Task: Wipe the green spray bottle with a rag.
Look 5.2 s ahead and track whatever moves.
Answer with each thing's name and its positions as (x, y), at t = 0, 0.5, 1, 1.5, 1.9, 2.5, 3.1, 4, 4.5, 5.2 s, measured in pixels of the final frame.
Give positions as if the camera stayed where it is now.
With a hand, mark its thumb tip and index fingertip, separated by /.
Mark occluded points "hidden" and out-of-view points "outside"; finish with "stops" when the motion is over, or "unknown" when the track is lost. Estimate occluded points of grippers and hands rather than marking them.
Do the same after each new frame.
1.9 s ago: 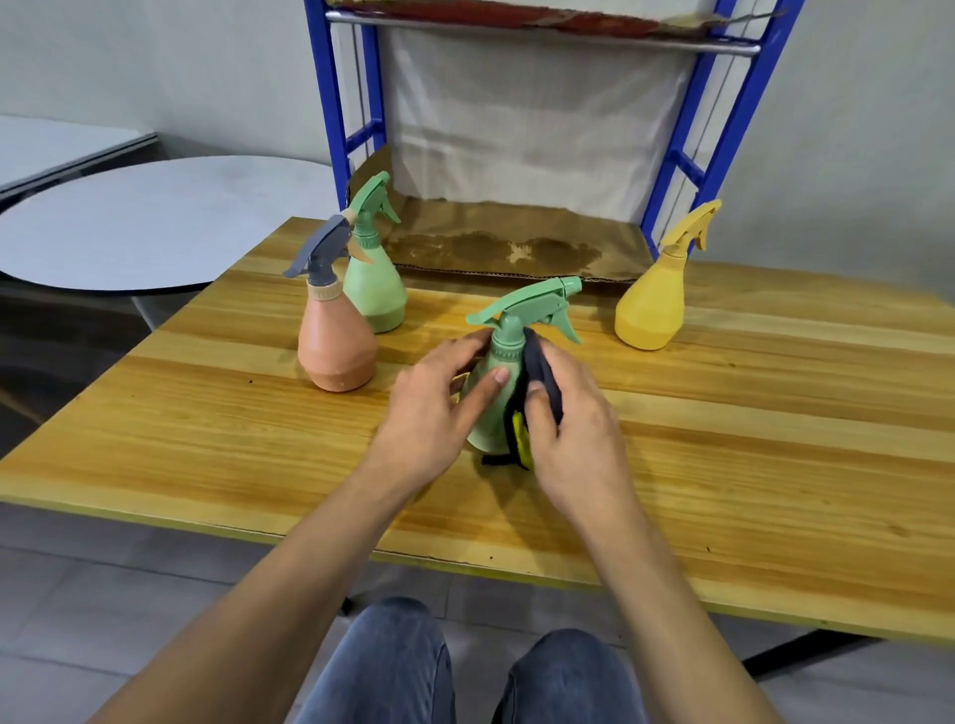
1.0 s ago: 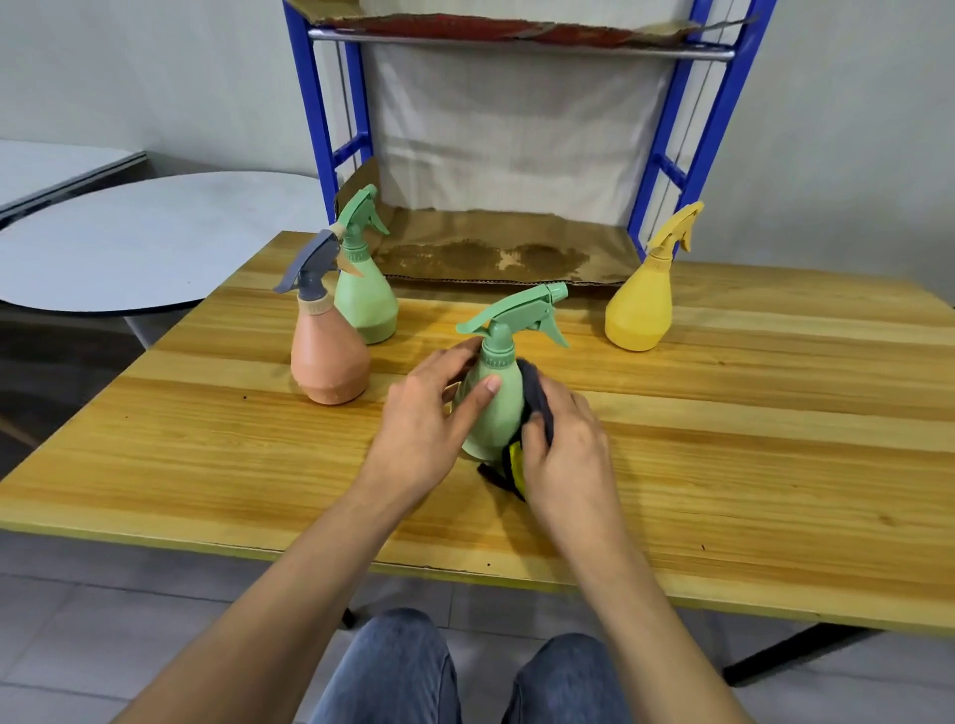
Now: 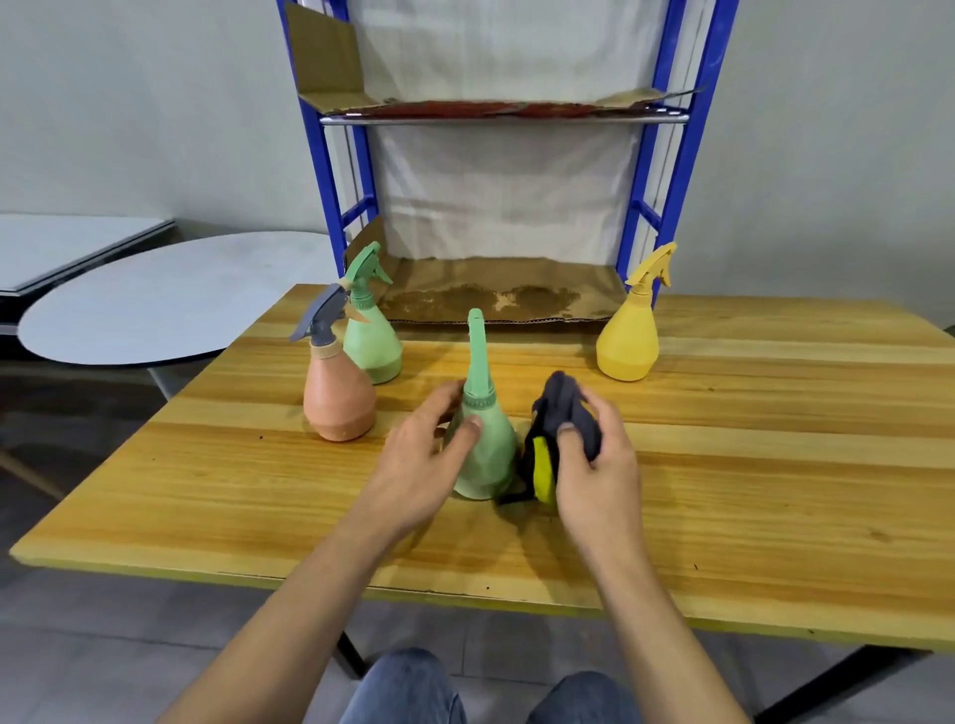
gray and yellow rag: (555, 434) (517, 444) (521, 448) (524, 446) (533, 449) (518, 443) (515, 428) (512, 413) (504, 429) (513, 407)
left hand: (480, 418)/(473, 374) (479, 420)/(470, 379) (482, 419)/(470, 377) (485, 421)/(471, 383) (495, 408)/(457, 386) (477, 433)/(467, 387) (481, 436)/(471, 386) (466, 414)/(471, 367) (473, 418)/(468, 372) (475, 417)/(467, 377)
right hand: (563, 421)/(571, 380) (524, 435)/(517, 399) (530, 433)/(516, 403) (532, 445)/(525, 409) (542, 453)/(549, 412) (524, 429)/(512, 408) (524, 412)/(515, 386) (505, 403)/(508, 360) (509, 417)/(507, 379) (508, 402)/(493, 362)

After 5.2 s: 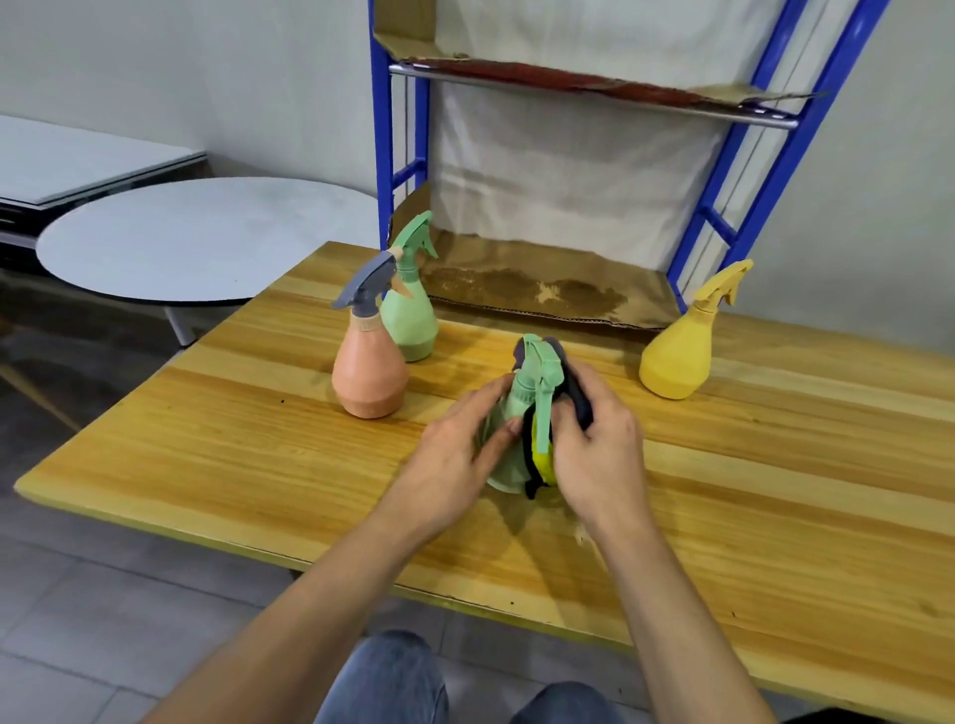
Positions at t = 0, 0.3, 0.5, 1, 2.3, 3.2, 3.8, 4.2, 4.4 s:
green spray bottle: (519, 418) (528, 424) (532, 430) (536, 430) (553, 451) (559, 457) (556, 422) (548, 454) (557, 450)
gray and yellow rag: (560, 415) (561, 446) (589, 404) (562, 439) (575, 445) (586, 453) (581, 469) (583, 452) (587, 451)
left hand: (518, 420)/(511, 373) (521, 421)/(510, 371) (520, 420)/(510, 371) (522, 464)/(518, 381) (546, 469)/(536, 393) (541, 471)/(542, 401) (560, 436)/(525, 378) (532, 467)/(537, 390) (552, 466)/(545, 397)
right hand: (554, 408)/(545, 363) (564, 434)/(558, 399) (588, 395)/(594, 372) (555, 452)/(543, 412) (573, 469)/(565, 420) (585, 473)/(582, 426) (570, 499)/(591, 455) (582, 473)/(579, 425) (580, 477)/(585, 430)

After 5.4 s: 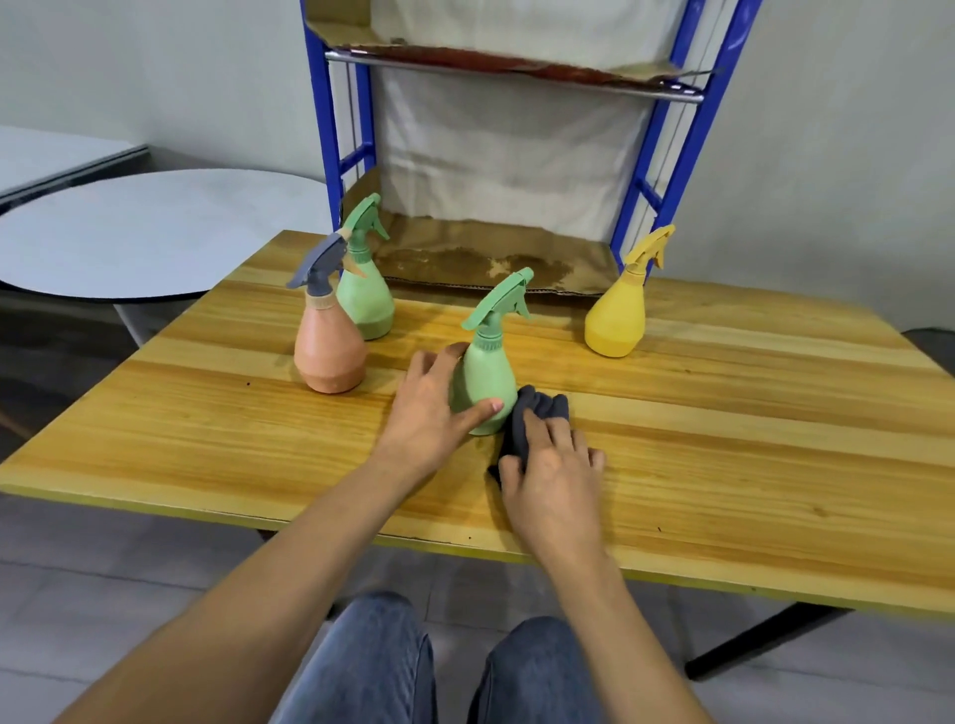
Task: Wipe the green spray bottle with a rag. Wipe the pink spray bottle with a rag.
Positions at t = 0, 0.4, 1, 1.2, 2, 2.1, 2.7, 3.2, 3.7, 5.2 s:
green spray bottle: (485, 372) (509, 345) (567, 284) (564, 281) (532, 296) stops
pink spray bottle: (327, 330) (327, 330) (327, 330) (327, 330) (332, 320) (333, 326) (434, 416) (443, 423) (444, 421) (452, 420)
gray and yellow rag: (527, 422) (560, 424) (566, 403) (564, 403) (450, 400) (447, 407) (514, 335) (497, 362) (534, 362) (392, 346)
left hand: (499, 405)/(463, 341) (510, 393)/(474, 334) (549, 335)/(524, 290) (536, 340)/(513, 294) (353, 318)/(306, 299) (347, 324)/(308, 301) (433, 420)/(424, 375) (438, 429)/(431, 373) (442, 427)/(428, 372) (461, 449)/(427, 380)
right hand: (517, 457)/(533, 418) (560, 433)/(573, 396) (564, 419)/(576, 385) (565, 417)/(576, 383) (454, 434)/(457, 390) (456, 437)/(458, 395) (510, 342)/(526, 304) (481, 369)/(485, 347) (507, 372)/(520, 337) (377, 323)/(416, 309)

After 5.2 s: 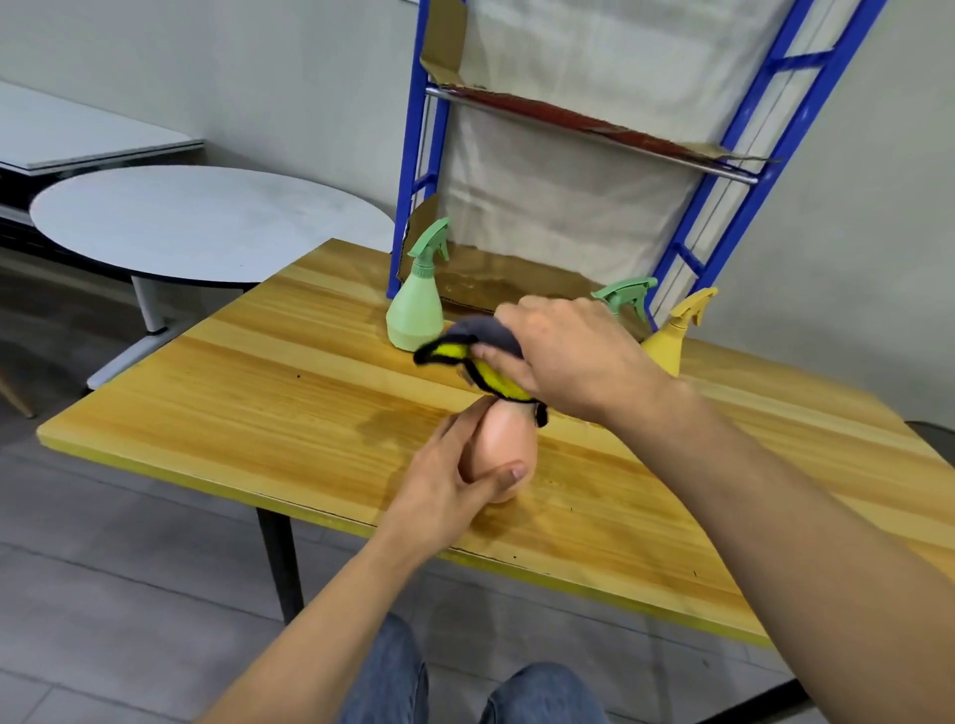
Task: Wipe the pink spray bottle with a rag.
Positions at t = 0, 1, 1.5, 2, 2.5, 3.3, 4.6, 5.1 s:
pink spray bottle: (503, 437) (502, 431) (497, 403) (492, 416) stops
gray and yellow rag: (480, 354) (595, 358) (578, 469) (545, 427) (531, 437) (531, 427) (528, 444) (520, 417)
left hand: (517, 465)/(487, 395) (520, 467)/(487, 394) (536, 443)/(480, 389) (499, 412)/(504, 370) (506, 410)/(504, 364) (506, 407)/(506, 364) (500, 401)/(503, 370) (500, 400)/(508, 374)
right hand: (475, 329)/(505, 323) (613, 342)/(592, 346) (575, 484)/(580, 454) (557, 413)/(554, 385) (547, 424)/(538, 402) (547, 408)/(536, 390) (543, 424)/(531, 402) (543, 401)/(536, 375)

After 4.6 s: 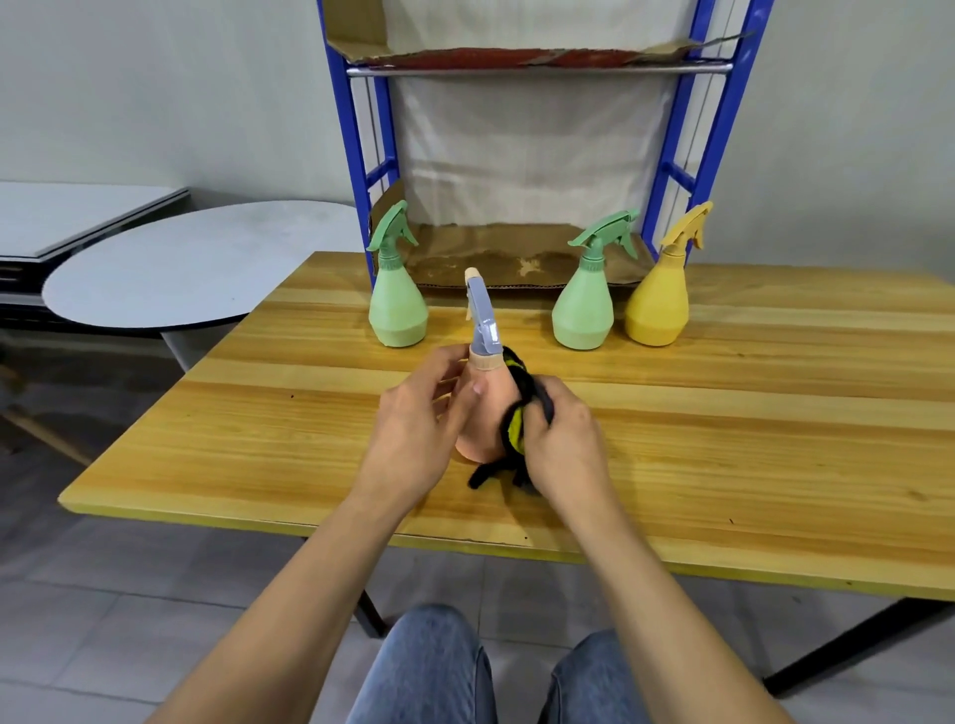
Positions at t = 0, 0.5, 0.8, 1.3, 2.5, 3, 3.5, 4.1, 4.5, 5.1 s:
pink spray bottle: (486, 393) (481, 390) (486, 391) (484, 385) (499, 397) (502, 395) (504, 391) (502, 389) (498, 394) (506, 387)
gray and yellow rag: (522, 417) (505, 391) (519, 415) (541, 418) (538, 412) (539, 414) (553, 387) (538, 419) (555, 416) (554, 409)
left hand: (477, 380)/(474, 346) (477, 379)/(481, 349) (482, 380)/(475, 346) (502, 376)/(471, 349) (497, 403)/(495, 362) (502, 403)/(495, 367) (496, 391)/(493, 343) (493, 392)/(482, 344) (494, 418)/(487, 350) (515, 413)/(486, 346)
right hand: (533, 393)/(518, 372) (524, 370)/(514, 344) (534, 400)/(522, 367) (552, 426)/(554, 380) (544, 406)/(535, 388) (542, 413)/(540, 383) (544, 375)/(543, 340) (536, 408)/(523, 364) (539, 391)/(522, 367) (551, 428)/(543, 406)

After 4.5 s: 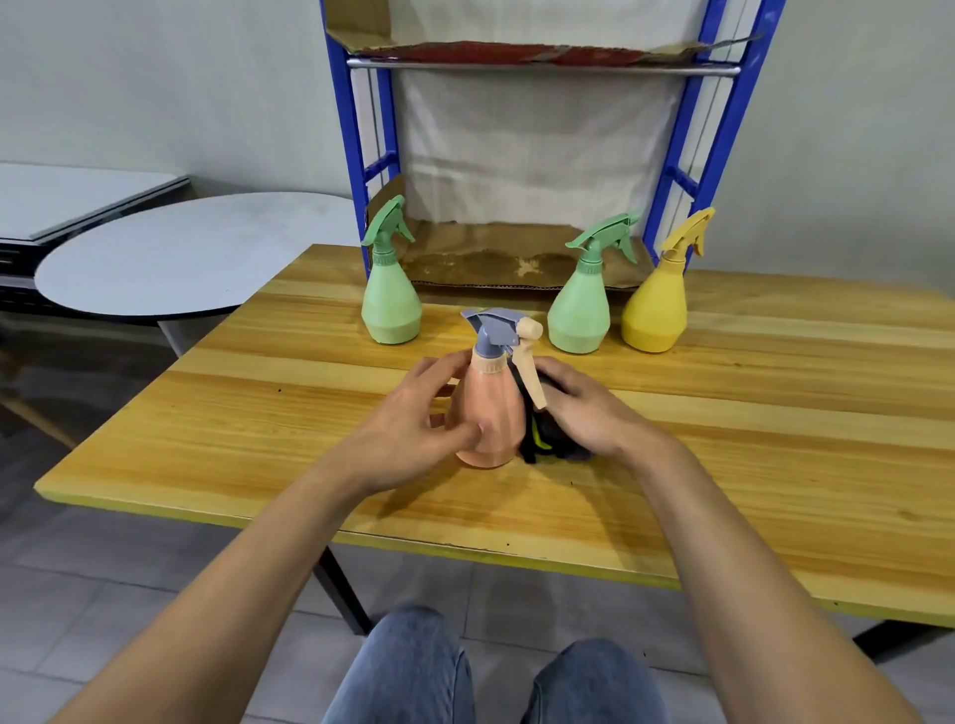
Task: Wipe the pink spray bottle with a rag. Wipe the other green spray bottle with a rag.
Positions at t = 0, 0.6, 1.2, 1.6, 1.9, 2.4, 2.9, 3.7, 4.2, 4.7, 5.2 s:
pink spray bottle: (488, 399) (496, 391) (487, 394) (492, 388) (497, 368) (499, 398) (499, 387) (487, 366) (495, 298) stops
gray and yellow rag: (546, 422) (546, 416) (544, 418) (545, 417) (544, 421) (554, 417) (554, 417) (552, 414) (558, 404) (549, 382) (545, 380)
left hand: (482, 423)/(478, 353) (505, 419)/(478, 348) (484, 419)/(472, 362) (502, 427)/(484, 360) (515, 401)/(477, 351) (503, 430)/(496, 370) (503, 421)/(470, 372) (503, 405)/(466, 332) (508, 334)/(475, 280) (419, 288)/(392, 268) (416, 296)/(375, 271)
right hand: (530, 396)/(515, 371) (541, 435)/(534, 412) (535, 440)/(531, 402) (537, 433)/(540, 398) (529, 448)/(536, 420) (542, 434)/(538, 403) (539, 445)/(544, 421) (551, 436)/(550, 388) (554, 422)/(556, 389) (528, 397)/(557, 365) (527, 401)/(543, 378)

